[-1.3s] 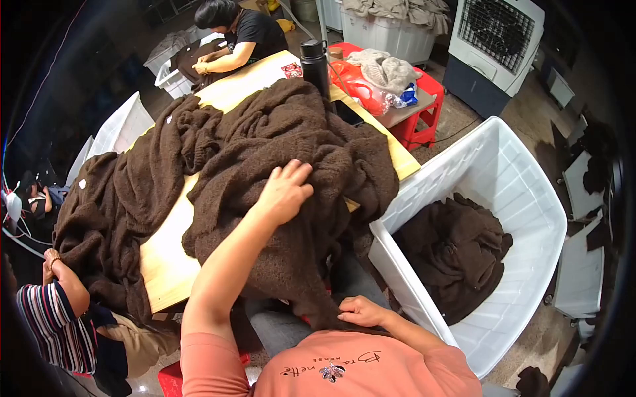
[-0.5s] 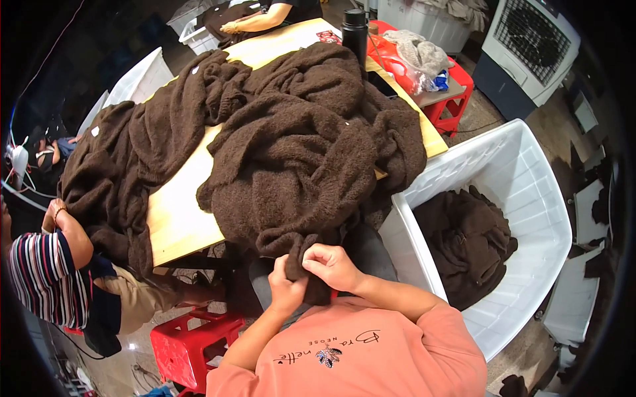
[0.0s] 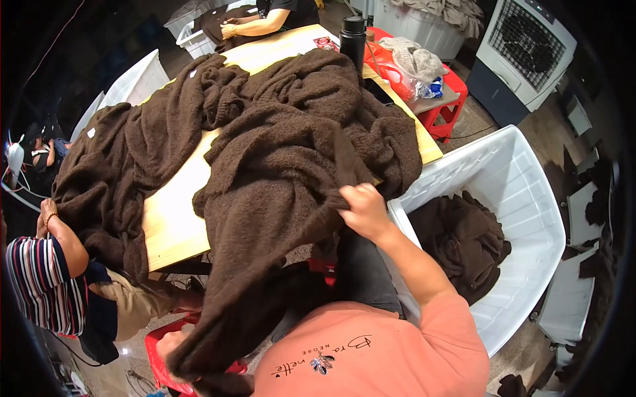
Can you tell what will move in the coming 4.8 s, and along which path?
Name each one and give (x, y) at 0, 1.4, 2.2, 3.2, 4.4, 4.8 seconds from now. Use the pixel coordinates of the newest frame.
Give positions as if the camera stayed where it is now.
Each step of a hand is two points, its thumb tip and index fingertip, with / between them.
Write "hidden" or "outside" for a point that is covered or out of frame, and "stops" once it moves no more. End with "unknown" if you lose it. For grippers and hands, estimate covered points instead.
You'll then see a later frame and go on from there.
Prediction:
dark brown knit cardigan: (260, 248) (323, 280) (297, 295) (313, 283) (317, 280) (312, 270)
left hand: (189, 347)/(181, 350) (278, 280)/(267, 277) (198, 329)/(191, 316) (306, 292)/(307, 288) (295, 282)/(299, 284) (302, 283)/(304, 286)
right hand: (338, 210)/(343, 196) (320, 305)/(315, 299) (333, 291)/(328, 286) (316, 293)/(312, 287) (334, 298)/(327, 294) (314, 289)/(310, 285)

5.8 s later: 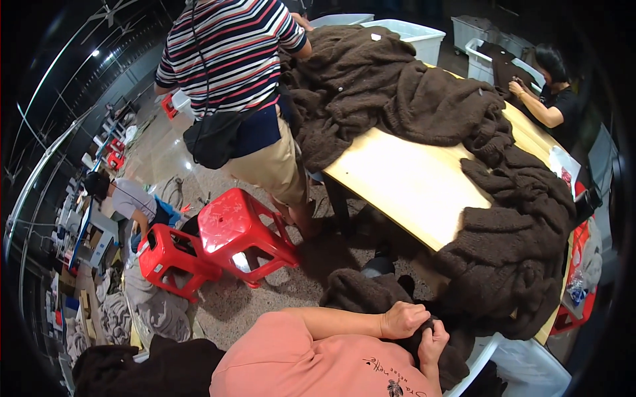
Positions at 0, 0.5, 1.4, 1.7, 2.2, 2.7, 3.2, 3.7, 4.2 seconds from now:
dark brown knit cardigan: (388, 303) (395, 305) (409, 315) (412, 316) (408, 317) (405, 313) (413, 324) (421, 325) (417, 331)
left hand: (420, 321)/(424, 318) (419, 319)/(426, 316) (417, 314)/(421, 312) (416, 315)/(421, 312) (419, 318)/(422, 313) (421, 322)/(425, 322) (417, 326)/(425, 327) (416, 313)/(417, 309) (405, 320)/(407, 319)
right hand: (428, 328)/(426, 325) (426, 329)/(424, 325) (424, 320)/(423, 320) (423, 323)/(423, 324) (424, 327)/(427, 320) (430, 327)/(432, 322) (423, 339)/(427, 332) (438, 332)/(452, 316) (413, 324)/(413, 320)

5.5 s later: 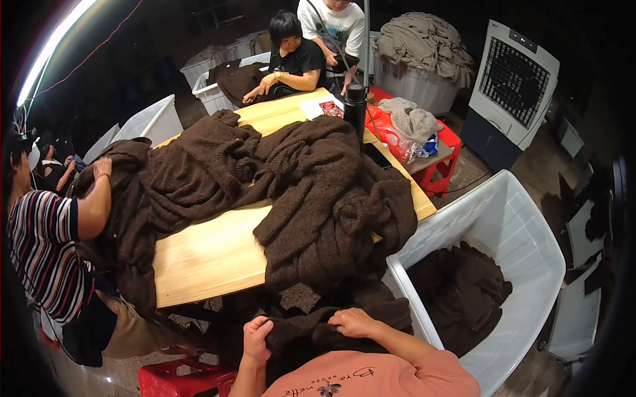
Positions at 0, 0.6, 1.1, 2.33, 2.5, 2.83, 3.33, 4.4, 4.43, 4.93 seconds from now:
left hand: (272, 323)/(274, 324) (258, 326)/(261, 328) (250, 324)/(255, 325) (253, 324)/(257, 326) (256, 322)/(259, 323) (248, 323)/(253, 325) (314, 344)/(312, 320) (296, 332)/(292, 324) (291, 332)/(287, 324) (289, 333)/(290, 332)
right hand: (337, 330)/(332, 326) (342, 316)/(341, 310) (344, 324)/(340, 319) (326, 318)/(325, 321) (333, 329)/(332, 325) (354, 325)/(351, 320) (344, 331)/(351, 326) (358, 302)/(354, 295) (361, 300)/(358, 293) (355, 310)/(349, 305)

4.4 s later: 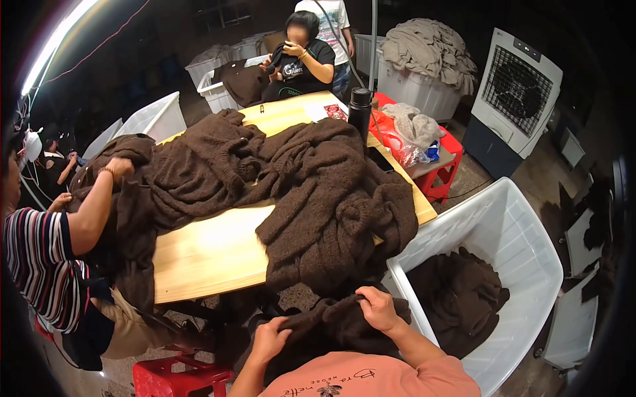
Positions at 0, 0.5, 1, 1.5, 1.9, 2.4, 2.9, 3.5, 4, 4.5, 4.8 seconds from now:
left hand: (290, 330)/(286, 322) (288, 331)/(289, 330) (289, 332)/(288, 330) (314, 331)/(316, 334) (313, 334)/(312, 331) (311, 334)/(311, 328) (311, 337)/(312, 331) (311, 332)/(310, 328) (303, 335)/(301, 331) (309, 333)/(307, 331) (313, 336)/(313, 333)
right hand: (361, 300)/(358, 292) (355, 309)/(349, 304) (338, 330)/(332, 327) (319, 340)/(316, 338) (320, 337)/(320, 335) (318, 334)/(316, 330) (319, 337)/(314, 331) (318, 331)/(318, 327) (344, 309)/(341, 306) (317, 335)/(315, 330) (317, 334)/(315, 332)

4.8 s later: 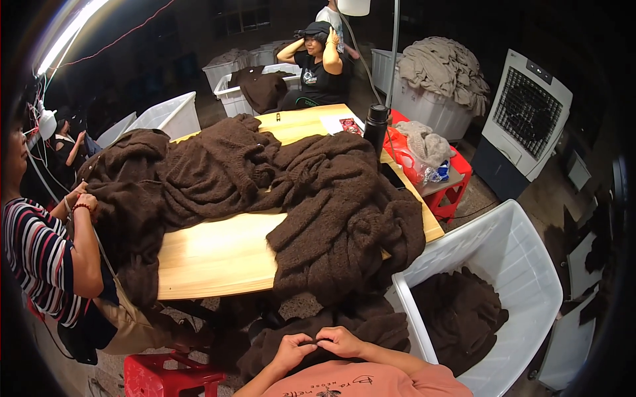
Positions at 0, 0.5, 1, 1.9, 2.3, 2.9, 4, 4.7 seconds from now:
left hand: (316, 345)/(316, 342) (318, 349)/(319, 345) (313, 346)/(313, 342) (293, 335)/(296, 332) (285, 335)/(288, 333) (285, 328)/(288, 325) (311, 337)/(312, 334) (311, 338)/(312, 333)
right hand: (319, 344)/(317, 341) (319, 345)/(319, 342) (316, 345)/(315, 344) (341, 332)/(335, 327) (344, 335)/(340, 330) (344, 328)/(340, 320) (320, 341)/(318, 336) (327, 331)/(323, 327)

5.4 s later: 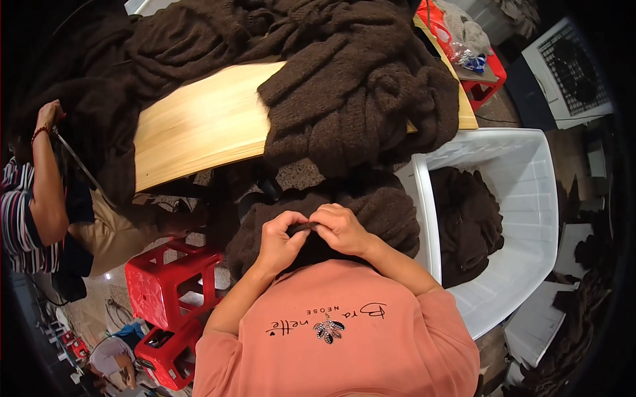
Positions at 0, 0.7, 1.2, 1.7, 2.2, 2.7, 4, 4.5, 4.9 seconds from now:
dark brown knit cardigan: (324, 220) (323, 225) (323, 230) (324, 230) (318, 226) (317, 222) (311, 222) stops
left hand: (305, 229)/(305, 223) (279, 221)/(283, 218) (257, 210)/(261, 208) (257, 210)/(261, 207) (318, 231)/(319, 231) (313, 227)/(315, 222) (301, 223)/(307, 220) (298, 230)/(301, 227) (305, 230)/(305, 226)
right hand: (316, 231)/(313, 224) (348, 219)/(347, 211) (367, 237)/(371, 224) (370, 224)/(365, 217) (323, 254)/(322, 253) (324, 233)/(324, 231) (320, 224)/(323, 222) (316, 226)/(318, 224) (325, 223)/(321, 218)

